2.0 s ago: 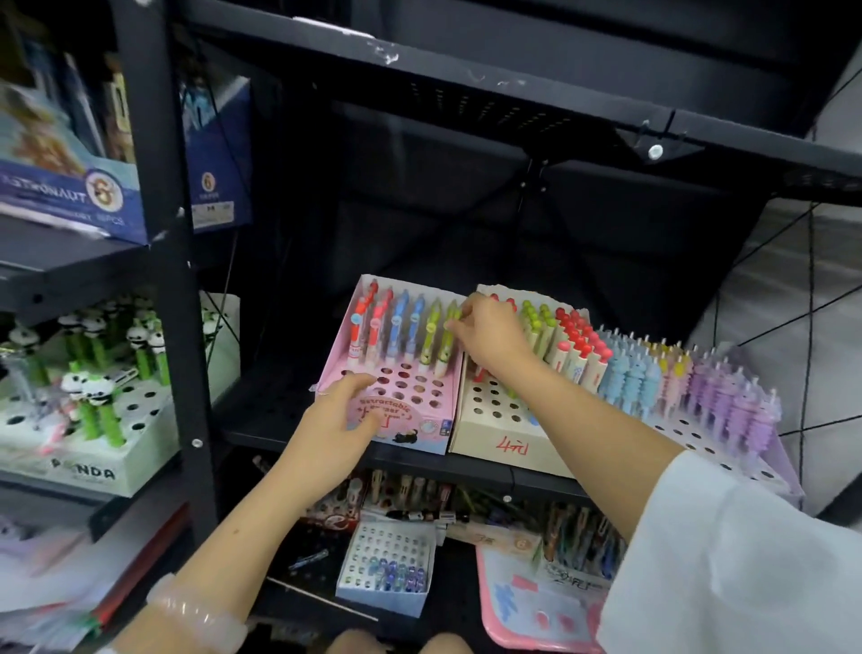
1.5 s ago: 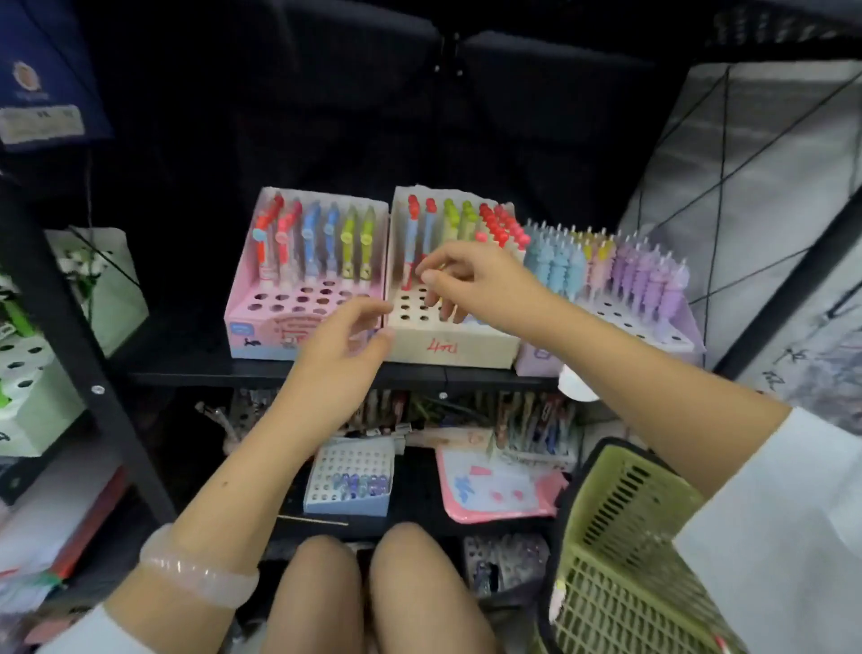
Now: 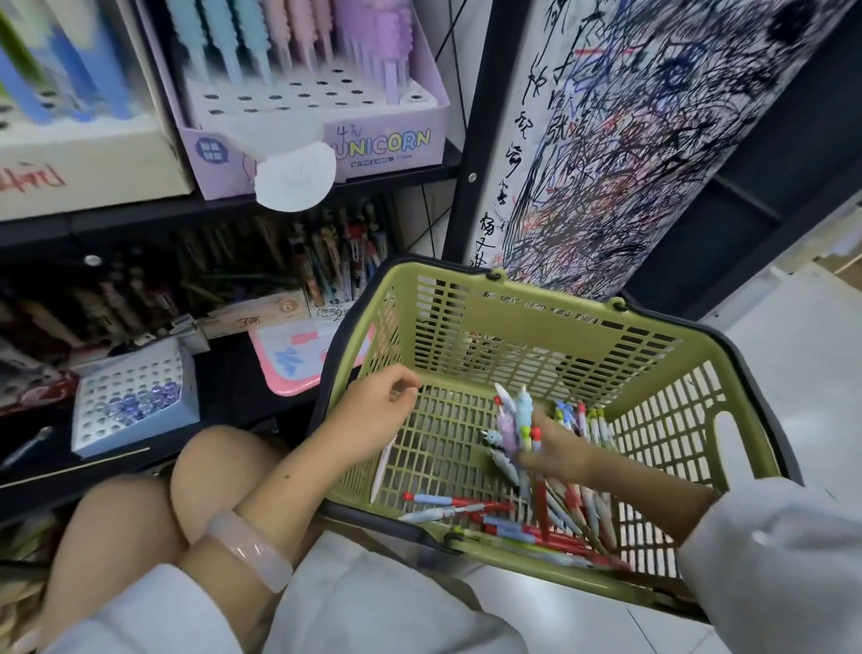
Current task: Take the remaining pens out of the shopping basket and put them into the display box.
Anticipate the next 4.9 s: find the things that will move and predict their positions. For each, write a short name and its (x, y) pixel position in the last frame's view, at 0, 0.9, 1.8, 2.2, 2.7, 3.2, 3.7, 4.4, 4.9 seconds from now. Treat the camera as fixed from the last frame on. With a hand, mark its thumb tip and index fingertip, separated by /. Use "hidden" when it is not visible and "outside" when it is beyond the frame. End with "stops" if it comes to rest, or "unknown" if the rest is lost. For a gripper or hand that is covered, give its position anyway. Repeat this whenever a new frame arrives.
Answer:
bunch of assorted pens: (523, 438) (403, 314) (200, 277) (30, 267) outside outside outside outside outside
red and white retractable pen: hidden hidden (222, 240) (144, 153) outside outside outside outside outside
red and blue ball-top pen: hidden hidden hidden (1, 165) outside outside outside outside outside
green ball-top pen: hidden (414, 282) (199, 223) hidden hidden hidden hidden hidden hidden
red and blue ball-top pen: hidden (392, 373) (197, 338) (53, 328) outside outside outside outside outside
purple unicorn pen: (506, 429) (390, 258) hidden hidden hidden outside hidden hidden outside
blue unicorn pen: hidden (412, 248) (172, 191) outside outside outside outside outside outside
left hand: (416, 384)/(428, 379) (444, 326)/(438, 295) (243, 256)/(244, 249) (90, 236)/(73, 220) outside outside outside outside outside
right hand: (506, 451)/(504, 416) (439, 248)/(375, 270) (260, 213)/(222, 197) (164, 152)/(144, 155) outside outside outside outside outside

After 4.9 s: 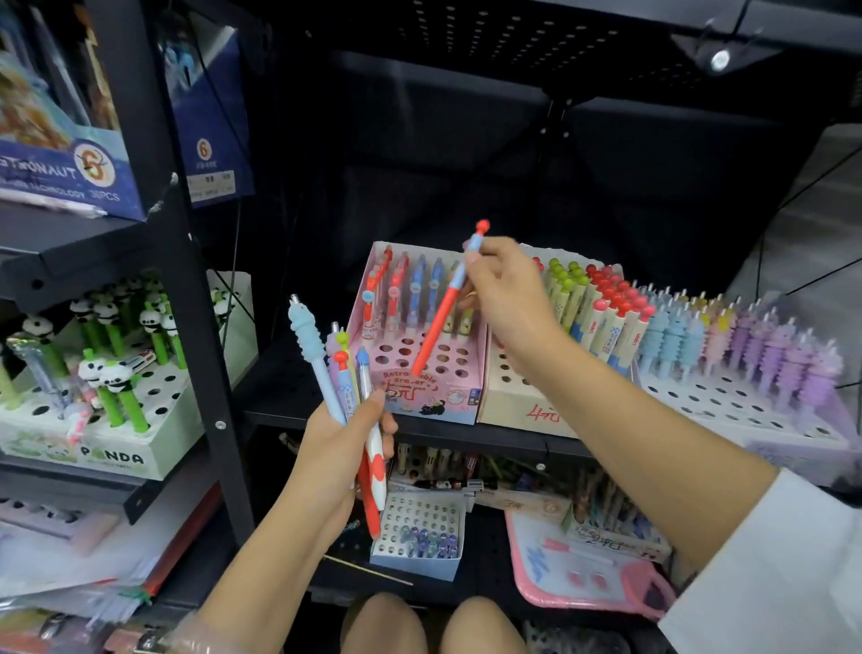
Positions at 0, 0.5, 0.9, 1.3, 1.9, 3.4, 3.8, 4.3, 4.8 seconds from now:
bunch of assorted pens: (353, 411) (415, 404) (416, 403) (411, 404) (404, 407) (356, 407) (355, 404) (378, 399) (434, 402)
red and blue ball-top pen: (450, 297) (530, 284) (535, 284) (535, 283) (531, 303) hidden hidden (531, 309) (531, 309)
blue and white retractable pen: (370, 425) (436, 421) (437, 420) (432, 423) (427, 426) (433, 296) stops
green ball-top pen: hidden hidden hidden hidden hidden (370, 442) (373, 429) (402, 436) (589, 273)
red and blue ball-top pen: (358, 445) (421, 442) (423, 441) (418, 441) (411, 445) (363, 442) (365, 439) (387, 437) (446, 451)
purple unicorn pen: (334, 353) hidden hidden hidden hidden hidden hidden (364, 355) (401, 362)
blue unicorn pen: (315, 357) (389, 352) (391, 352) (384, 355) (378, 355) (334, 351) (335, 347) (345, 342) (421, 351)
left hand: (381, 388)/(385, 398) (444, 385)/(451, 395) (447, 386)/(451, 396) (444, 387)/(449, 392) (438, 389)/(443, 397) (378, 381)/(382, 386) (376, 382)/(388, 382) (397, 377)/(411, 370) (456, 387)/(459, 408)
right hand: (469, 250)/(460, 250) (539, 246)/(554, 246) (538, 247)/(550, 247) (539, 250)/(549, 247) (530, 260)/(532, 245) (431, 256)/(436, 253) (426, 268)/(436, 261) (386, 363)/(395, 382) (609, 201)/(609, 219)

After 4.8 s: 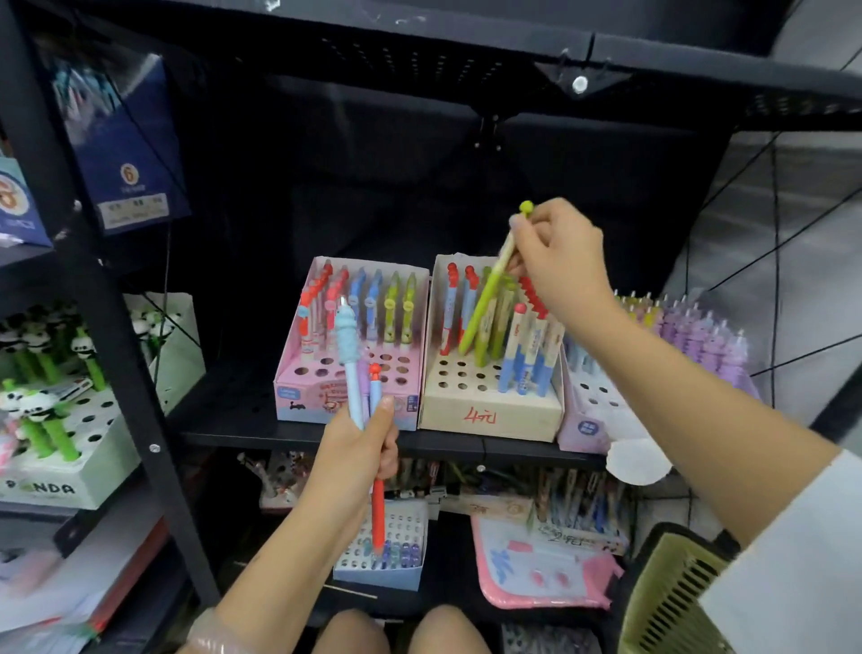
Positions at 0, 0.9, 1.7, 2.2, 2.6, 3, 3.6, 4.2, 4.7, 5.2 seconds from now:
bunch of assorted pens: (365, 411) (393, 408) (368, 383) (353, 385) (358, 385) (383, 381) hidden hidden hidden hidden
green ball-top pen: (494, 279) (495, 324) stops
red and blue ball-top pen: (377, 458) (403, 457) (467, 280) (458, 301) (446, 325) stops
purple unicorn pen: (331, 374) (394, 382) (376, 379) (363, 381) (369, 381) (396, 378) (628, 370) (769, 360) (745, 382) (742, 378)
blue unicorn pen: (350, 361) (384, 361) (362, 366) (345, 367) (351, 366) (374, 364) (598, 380) (630, 384) (631, 384) (628, 368)
left hand: (386, 395)/(391, 415) (407, 394)/(425, 405) (386, 403)/(405, 410) (369, 402)/(390, 408) (371, 396)/(396, 410) (394, 392)/(421, 403) (597, 413)/(618, 432) (628, 415)/(643, 431) (632, 421)/(637, 428) (606, 414)/(621, 423)
right hand: (517, 211)/(519, 227) (522, 277)/(520, 292) (477, 216)/(486, 230) (468, 250)/(478, 251) (454, 293)/(472, 313) (395, 346)/(395, 355) (647, 332)/(641, 338) (778, 326)/(790, 321) (753, 376)/(765, 380) (634, 340)/(634, 353)

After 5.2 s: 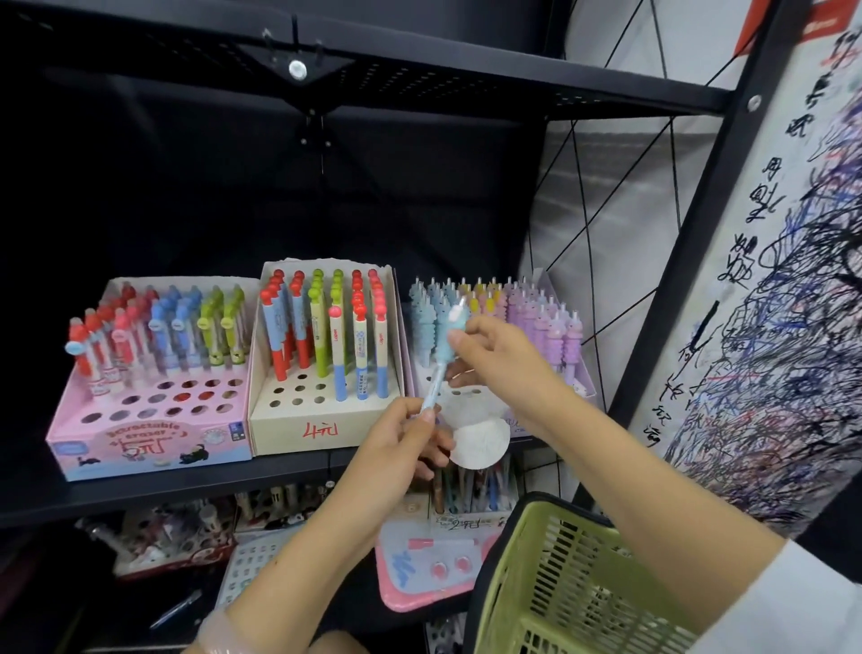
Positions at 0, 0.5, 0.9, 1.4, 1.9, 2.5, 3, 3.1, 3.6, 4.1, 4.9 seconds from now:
blue unicorn pen: (443, 357) (437, 328) (437, 329) (429, 341) stops
blue unicorn pen: hidden hidden hidden hidden hidden hidden outside (649, 650) (585, 575) (485, 536) (475, 320)
blue unicorn pen: hidden hidden hidden hidden hidden hidden outside outside (584, 635) (482, 617) (388, 428)
blue unicorn pen: hidden hidden hidden hidden hidden hidden hidden (627, 649) hidden hidden (376, 413)
green ball-top pen: hidden hidden hidden hidden hidden hidden outside outside (511, 644) (454, 614) (361, 484)
left hand: (429, 407)/(444, 413) (363, 446)/(367, 408) (363, 448)/(369, 413) (363, 461)/(369, 432) (559, 594)/(570, 564) outside outside outside/(610, 641) (544, 584)/(567, 572) (482, 519)/(510, 532) (387, 434)/(392, 451)
right hand: (448, 328)/(448, 341) (431, 318)/(445, 323) (434, 315)/(448, 323) (426, 344)/(435, 342) (617, 590)/(603, 578) outside outside outside/(609, 636) (549, 549)/(545, 557) (467, 512)/(462, 519) (485, 281)/(494, 292)

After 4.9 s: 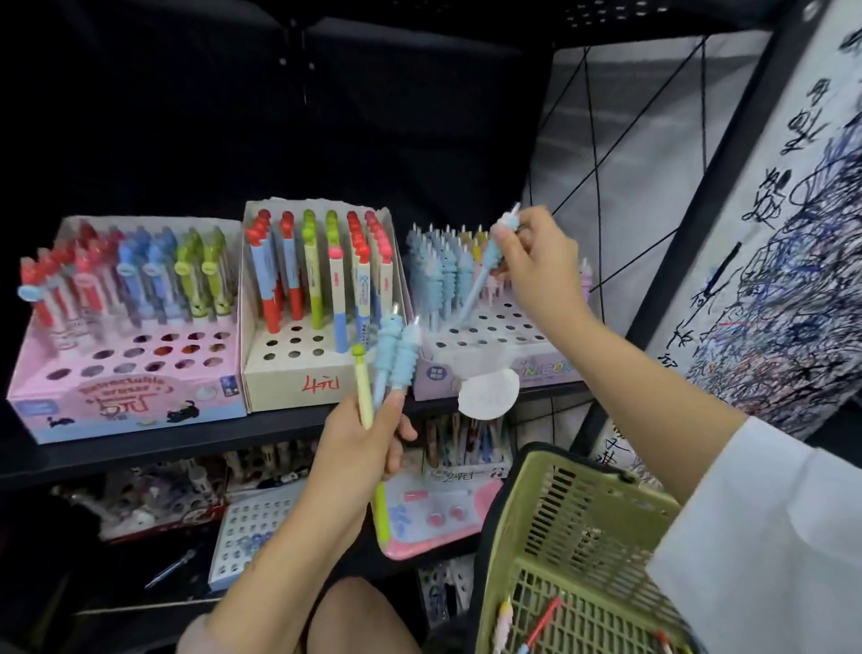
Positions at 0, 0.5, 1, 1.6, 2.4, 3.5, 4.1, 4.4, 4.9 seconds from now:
blue unicorn pen: (489, 263) (463, 279) (454, 287) stops
blue unicorn pen: (401, 378) (414, 376) (414, 370) (497, 267) (471, 284) stops
blue unicorn pen: (384, 364) (395, 361) (395, 354) (396, 359) (397, 358) (448, 289) hidden hidden hidden
green ball-top pen: (370, 438) (373, 440) (377, 435) (368, 441) (373, 440) (351, 436) (295, 237) (307, 260) (325, 295)
left hand: (396, 386)/(402, 404) (399, 386)/(416, 405) (401, 378)/(421, 384) (386, 380)/(413, 385) (392, 377)/(416, 384) (351, 389)/(381, 386) (246, 384)/(245, 342) (228, 398)/(229, 356) (268, 418)/(280, 384)
right hand: (498, 222)/(505, 236) (460, 254)/(464, 252) (433, 319)/(421, 326) (501, 240)/(505, 245) (413, 315)/(408, 328) (435, 284)/(443, 279) (319, 155)/(323, 161) (314, 183)/(322, 189) (312, 227)/(310, 198)

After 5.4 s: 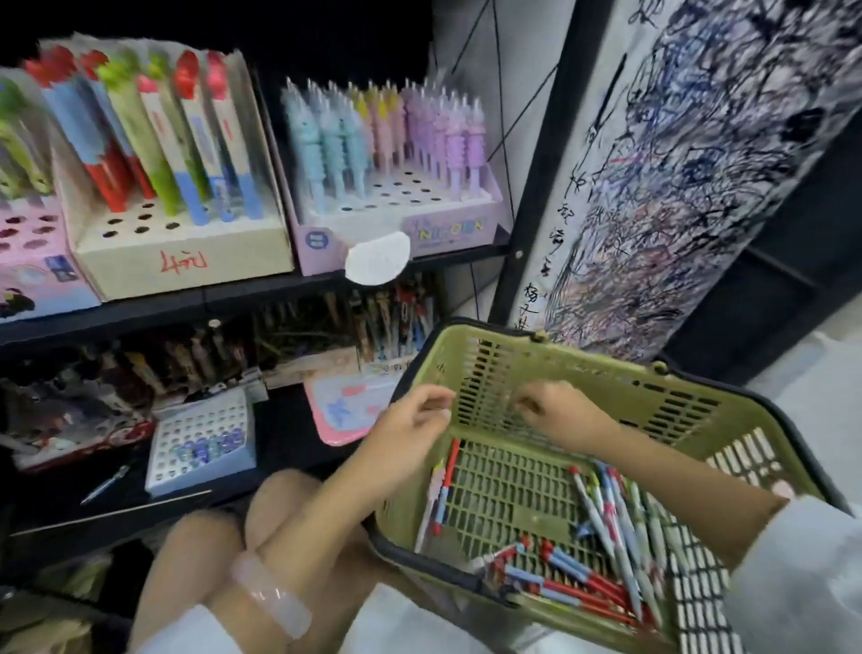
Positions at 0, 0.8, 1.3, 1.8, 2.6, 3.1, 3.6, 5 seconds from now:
bunch of retractable pens: (622, 533) (563, 498) (507, 418) (470, 425) (390, 401) outside outside outside
pink and white retractable pen: hidden hidden (508, 371) (478, 381) (436, 351) (207, 215) outside outside
green and white retractable pen: hidden hidden hidden hidden hidden (157, 247) outside outside
left hand: (448, 407)/(463, 395) (489, 447)/(501, 437) (503, 394)/(514, 399) (488, 393)/(490, 399) (420, 361)/(419, 369) (143, 283)/(160, 284) outside outside
right hand: (517, 403)/(508, 402) (545, 507)/(541, 436) (488, 391)/(491, 346) (483, 381)/(466, 350) (426, 303)/(415, 301) (182, 118)/(155, 120) outside outside

